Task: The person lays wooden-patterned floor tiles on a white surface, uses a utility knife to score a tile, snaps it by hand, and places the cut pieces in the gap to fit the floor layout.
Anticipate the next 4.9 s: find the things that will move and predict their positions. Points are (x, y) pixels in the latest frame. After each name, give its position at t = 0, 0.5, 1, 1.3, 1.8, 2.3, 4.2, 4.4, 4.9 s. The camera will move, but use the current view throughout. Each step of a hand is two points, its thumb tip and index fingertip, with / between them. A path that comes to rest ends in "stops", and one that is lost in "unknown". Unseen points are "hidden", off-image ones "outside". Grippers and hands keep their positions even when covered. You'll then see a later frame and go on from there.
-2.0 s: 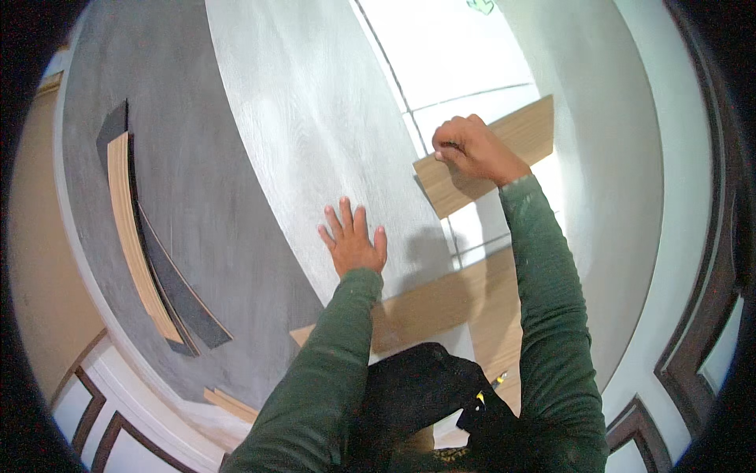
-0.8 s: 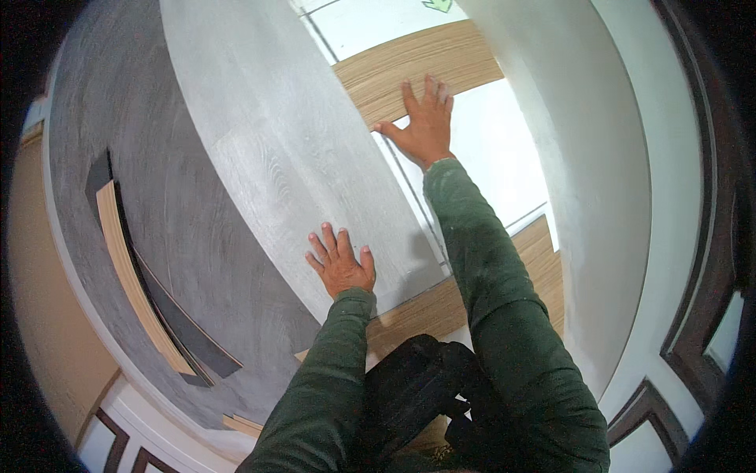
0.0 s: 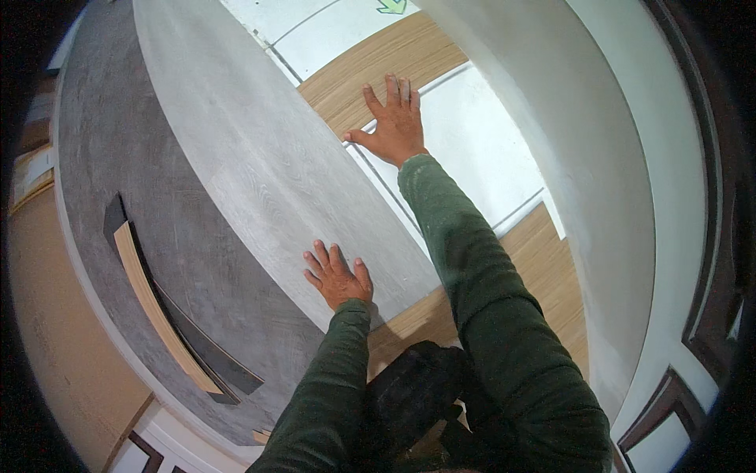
short wood-patterned tile: (380, 73) (374, 66) (377, 62) (373, 64) (374, 63) (373, 62) (352, 46) (355, 33) (346, 35)
left hand: (356, 262)/(333, 247) (362, 263)/(338, 249) (368, 263)/(346, 249) (365, 263)/(343, 247) (361, 265)/(337, 250) (358, 262)/(335, 247) (323, 33)/(320, 32) (330, 19)/(335, 8) (341, 20)/(346, 3)
right hand: (347, 135)/(369, 86) (341, 123)/(358, 80) (359, 113)/(366, 87) (355, 115)/(361, 91) (350, 116)/(358, 95) (443, 109)/(465, 89) (447, 120)/(465, 99) stops

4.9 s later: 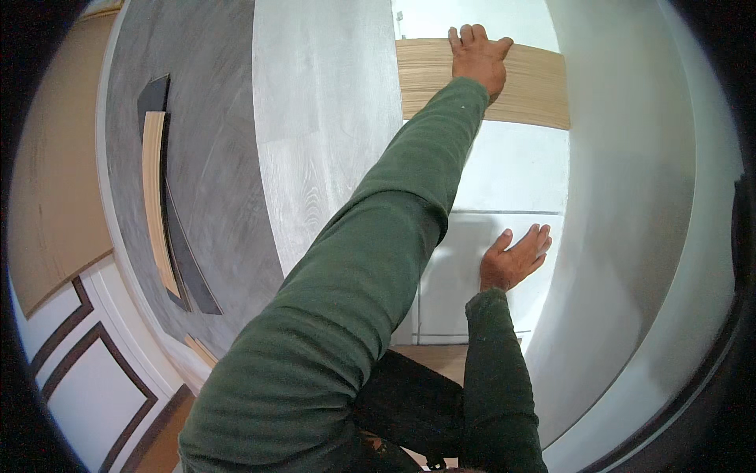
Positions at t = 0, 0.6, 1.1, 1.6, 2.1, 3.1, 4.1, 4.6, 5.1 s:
short wood-patterned tile: (484, 80) (482, 84) (494, 81) (483, 81) (497, 95) stops
left hand: (491, 59)/(508, 44) (503, 63)/(509, 49) (506, 109)/(502, 77) (508, 109)/(500, 76) (443, 177)/(431, 138) (372, 233)/(363, 202) (367, 234)/(356, 204) (372, 228)/(361, 195) (363, 255)/(359, 218)
right hand: (510, 232)/(538, 226) (508, 234)/(536, 227) (512, 232)/(541, 228) (512, 232)/(540, 225) (511, 232)/(538, 227) (510, 225)/(535, 219) (499, 232)/(523, 224) (467, 270)/(491, 256) (380, 369)/(386, 363)

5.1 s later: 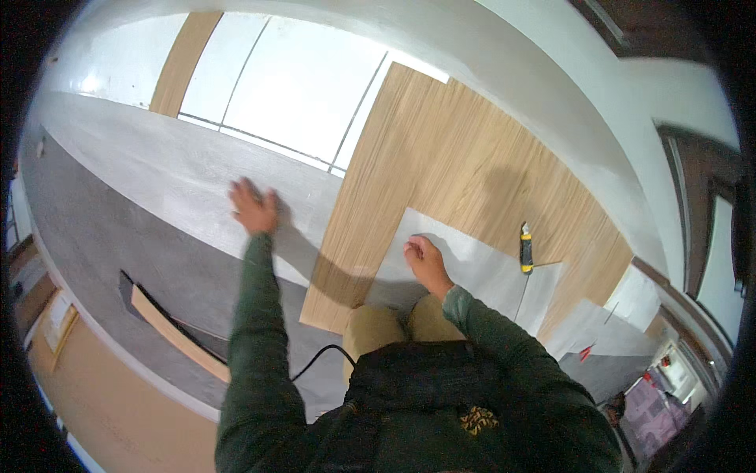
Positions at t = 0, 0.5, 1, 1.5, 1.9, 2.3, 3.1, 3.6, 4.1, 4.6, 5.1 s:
long wood-patterned plank: (369, 195) (383, 194) (372, 182) (367, 175) (363, 181) (362, 186) (372, 148) (373, 144) stops
left hand: (273, 191)/(242, 178) (377, 277)/(339, 239) (364, 267)/(324, 226) (360, 263)/(326, 222) (361, 267)/(329, 224) (356, 267)/(331, 227) (397, 157)/(349, 120) (399, 158)/(352, 121) stops
right hand: (405, 247)/(408, 240) (394, 238)/(394, 232) (379, 242)/(381, 229) (400, 232)/(402, 221) (430, 145)/(428, 124) (425, 137)/(422, 117) (423, 142)/(423, 120) stops

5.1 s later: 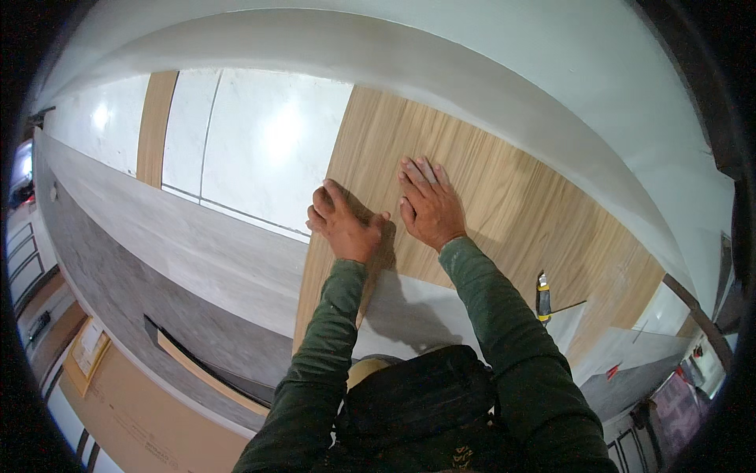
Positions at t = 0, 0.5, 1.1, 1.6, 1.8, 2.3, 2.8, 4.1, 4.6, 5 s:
long wood-patterned plank: (352, 207) (343, 226) (337, 243) stops
light grey plank: (567, 323) (567, 323) (567, 323) (567, 323) (567, 323) (567, 323) (567, 323) (553, 311) (364, 293) (367, 286)
left hand: (382, 218)/(326, 182) (352, 262)/(305, 248) (358, 261)/(317, 245) (379, 266)/(327, 242) (384, 270)/(331, 241) (386, 268)/(337, 240) (363, 263)/(316, 240) (343, 262)/(309, 247) (277, 285)/(271, 274) (262, 284)/(261, 276)
right hand: (406, 202)/(403, 175) (411, 191)/(407, 169) (407, 190)/(405, 167) (411, 185)/(406, 164) (410, 188)/(407, 165) (412, 187)/(409, 162) (518, 345)/(527, 336) (571, 341)/(572, 339) (371, 286)/(375, 267) (464, 299)/(483, 286)

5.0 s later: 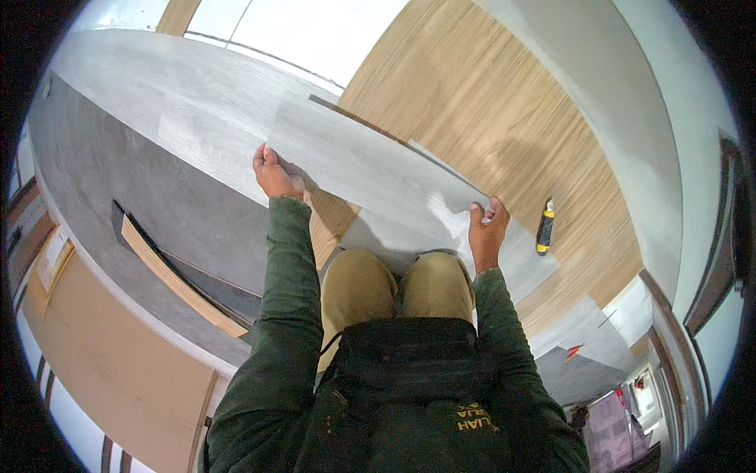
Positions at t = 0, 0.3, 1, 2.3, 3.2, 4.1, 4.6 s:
light grey plank: (376, 175) (379, 181) (379, 173) (383, 167) (375, 169) (368, 160) (366, 157)
left hand: (266, 148)/(265, 143) (266, 146)/(260, 142) (277, 138)/(262, 134) (289, 117)/(260, 112) (299, 113)/(267, 117) (279, 99)/(245, 105) (277, 102)/(243, 106)
right hand: (475, 206)/(494, 199) (465, 206)/(479, 208) (462, 207)/(472, 213) (465, 199)/(469, 206) (472, 200)/(474, 208) (457, 190)/(458, 196) (456, 189)/(457, 195)

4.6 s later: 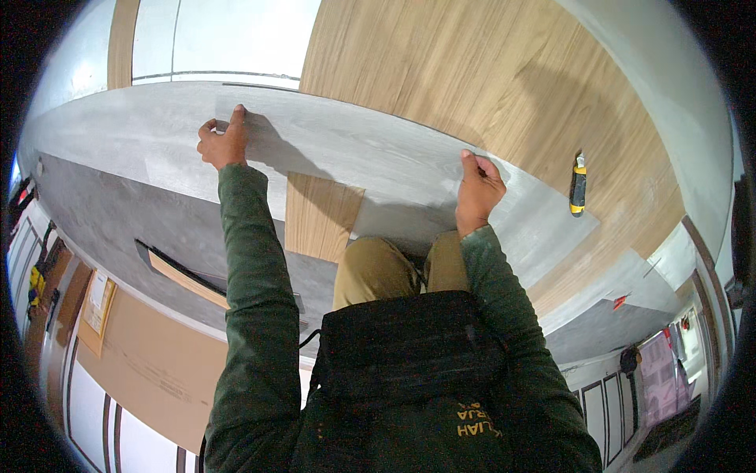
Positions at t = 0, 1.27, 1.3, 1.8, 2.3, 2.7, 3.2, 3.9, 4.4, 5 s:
light grey plank: (348, 144) (354, 145) (354, 145) (352, 146) (350, 146) (349, 148) (350, 147) (353, 149) (360, 144) (379, 157)
left hand: (242, 109)/(212, 124) (264, 85)/(223, 120) (264, 85)/(223, 119) (263, 84)/(222, 100) (243, 85)/(227, 100) (235, 85)/(223, 100) (225, 82)/(211, 106) (224, 82)/(211, 104) (304, 83)/(265, 90) (346, 105)/(303, 102)
right hand: (466, 153)/(468, 159) (471, 152)/(474, 160) (471, 152)/(474, 160) (470, 153)/(472, 160) (469, 153)/(472, 161) (468, 154)/(471, 160) (462, 153)/(466, 160) (460, 153)/(463, 161) (468, 150)/(472, 159) (502, 159)/(506, 162)

